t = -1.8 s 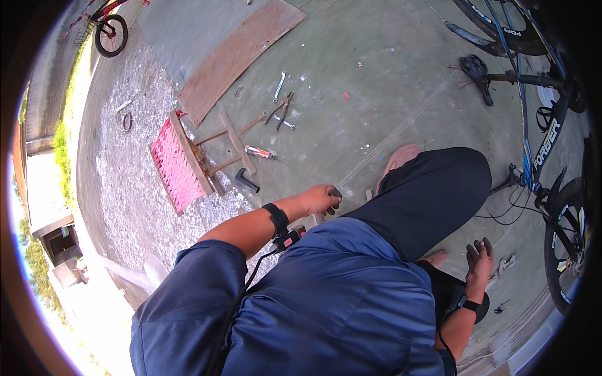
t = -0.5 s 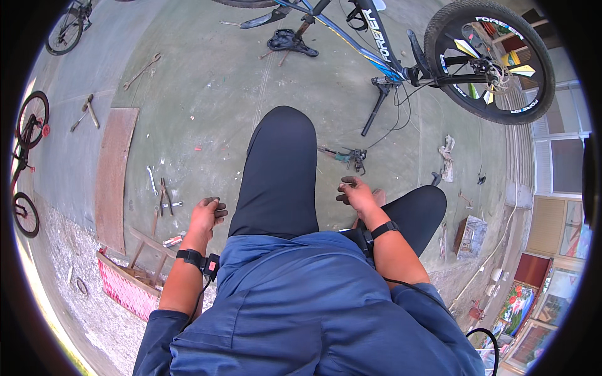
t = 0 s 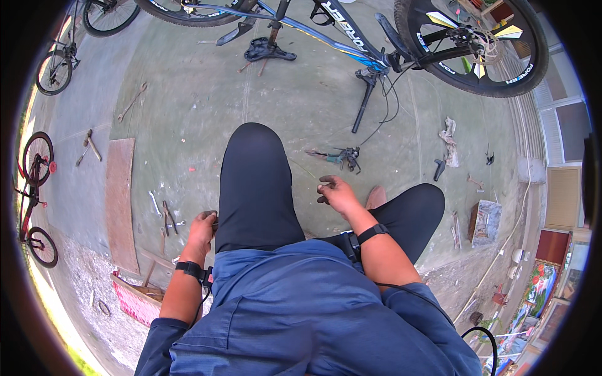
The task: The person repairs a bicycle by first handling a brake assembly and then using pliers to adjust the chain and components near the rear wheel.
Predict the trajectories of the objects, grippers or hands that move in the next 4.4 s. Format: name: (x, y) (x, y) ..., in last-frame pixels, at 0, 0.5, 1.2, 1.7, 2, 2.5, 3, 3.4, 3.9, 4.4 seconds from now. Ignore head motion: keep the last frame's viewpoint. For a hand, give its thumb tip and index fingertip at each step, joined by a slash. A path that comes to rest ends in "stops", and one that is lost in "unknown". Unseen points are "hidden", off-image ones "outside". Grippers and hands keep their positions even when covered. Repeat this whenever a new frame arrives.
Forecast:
left hand: (213, 213)/(217, 211) (213, 212)/(216, 209) (214, 211)/(216, 208) (214, 211)/(216, 209) (215, 211)/(216, 209) (215, 211)/(217, 209) (216, 210)/(220, 209) (207, 209)/(211, 208) (194, 249)/(197, 247) (194, 235)/(187, 233)
right hand: (319, 187)/(320, 180) (316, 186)/(318, 180) (316, 187)/(318, 182) (315, 187)/(317, 182) (316, 187)/(317, 182) (316, 187)/(317, 183) (322, 189)/(322, 184) (327, 185)/(328, 180) (331, 176)/(332, 173) (310, 161)/(314, 162)

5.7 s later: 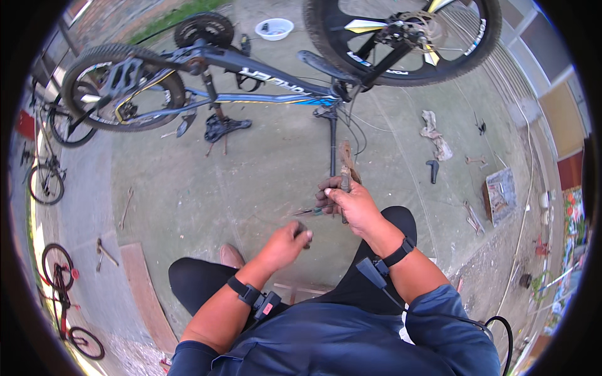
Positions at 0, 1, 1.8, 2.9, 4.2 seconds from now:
rusty pliers: (347, 169) (356, 256) (459, 291) (505, 123) outside
wooden folding stool with pink woven seat: (299, 293) (328, 281) (294, 156) (501, 172) (460, 30)
left hand: (307, 242)/(303, 242) (298, 292)/(294, 280) (269, 127)/(243, 115) (531, 174)/(518, 182) (468, 19)/(469, 30)
right hand: (326, 191)/(320, 187) (384, 230)/(379, 227) (505, 277)/(498, 275) (522, 106)/(519, 107) outside

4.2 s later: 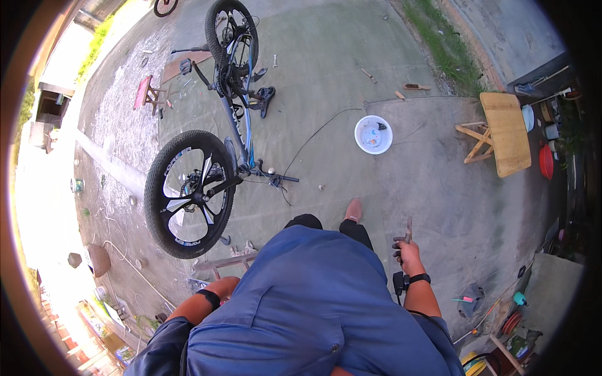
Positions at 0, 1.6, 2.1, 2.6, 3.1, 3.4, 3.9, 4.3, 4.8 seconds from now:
rusty pliers: (409, 231) (299, 9) (291, 33) (287, 42) (282, 59) (276, 47) (271, 54) (282, 65) (279, 67)
wooden folding stool with pink woven seat: (232, 267) (382, 104) (342, 31) (331, 44) (326, 59) stops
left hand: (243, 289)/(242, 286) (394, 89)/(397, 98) (362, 47)/(365, 51) (340, 52)/(343, 55) (330, 106)/(331, 111) (275, 76)/(272, 84) (275, 42)/(268, 54) (281, 60)/(283, 64) (276, 64)/(278, 66)
right hand: (398, 243)/(395, 240) (308, 9)/(309, 13) (298, 28)/(299, 31) (293, 38)/(294, 41) (290, 55)/(290, 58) (284, 47)/(283, 49) (278, 49)/(277, 52) (287, 54)/(286, 56) (284, 53)/(282, 55)

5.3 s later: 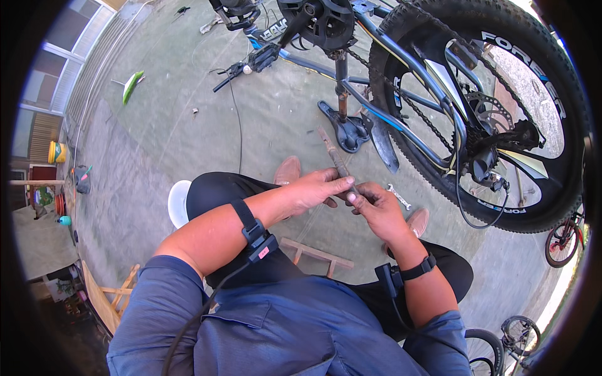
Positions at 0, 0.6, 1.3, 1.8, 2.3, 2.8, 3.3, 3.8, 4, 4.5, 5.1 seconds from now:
rusty pliers: (336, 160) (310, 123) (325, 85) (326, 84) (327, 84) (330, 86) (325, 82) (324, 82) (326, 86) (327, 83) (321, 77)
left hand: (351, 177)/(350, 182) (313, 155)/(314, 150) (317, 117)/(320, 110) (317, 113)/(324, 102) (317, 113)/(324, 105) (324, 111)/(331, 104) (314, 109)/(318, 104) (312, 108)/(320, 104) (316, 108)/(326, 102) (315, 108)/(324, 102) (308, 94)/(312, 98)
right hand: (349, 198)/(352, 197) (372, 167)/(371, 163) (427, 146)/(415, 143) (427, 145)/(416, 142) (426, 147)/(418, 143) (427, 147)/(419, 145) (427, 146)/(416, 142) stops

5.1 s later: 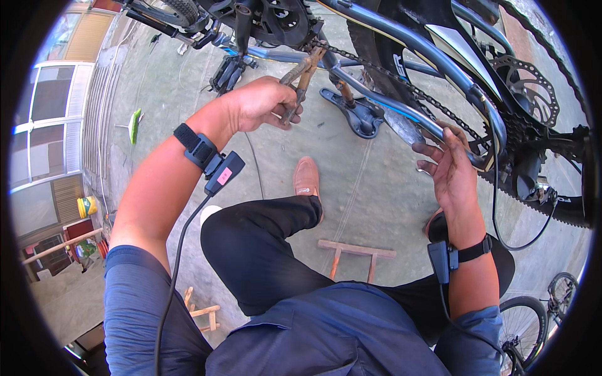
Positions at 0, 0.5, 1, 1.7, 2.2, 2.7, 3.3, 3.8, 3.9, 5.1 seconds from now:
rusty pliers: (304, 74) (305, 78) (310, 72) (315, 75) (319, 76) (313, 76) (308, 71) (311, 71) (314, 72) (306, 73)
left hand: (294, 101)/(303, 101) (298, 107)/(308, 104) (303, 109)/(314, 101) (313, 107)/(323, 94) (316, 103)/(326, 91) (306, 111)/(316, 100) (299, 101)/(310, 98) (309, 105)/(316, 98) (314, 105)/(320, 97) (296, 103)/(308, 97)

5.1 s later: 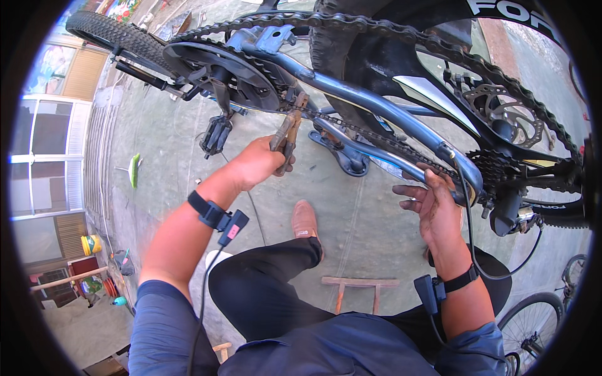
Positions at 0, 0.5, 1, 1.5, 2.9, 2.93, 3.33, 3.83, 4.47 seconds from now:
rusty pliers: (290, 127) (300, 127) (264, 183) (220, 189) stops
left hand: (283, 158)/(294, 150) (302, 159)/(306, 136) (284, 224)/(295, 195) (244, 219)/(251, 189) (241, 224)/(250, 192) (241, 224)/(250, 192) (242, 223)/(250, 190) (244, 225)/(253, 193) (245, 227)/(255, 193)
right hand: (432, 172)/(419, 166) (434, 172)/(421, 166) (357, 179)/(357, 180) (317, 90)/(311, 100) (314, 90)/(311, 94) stops

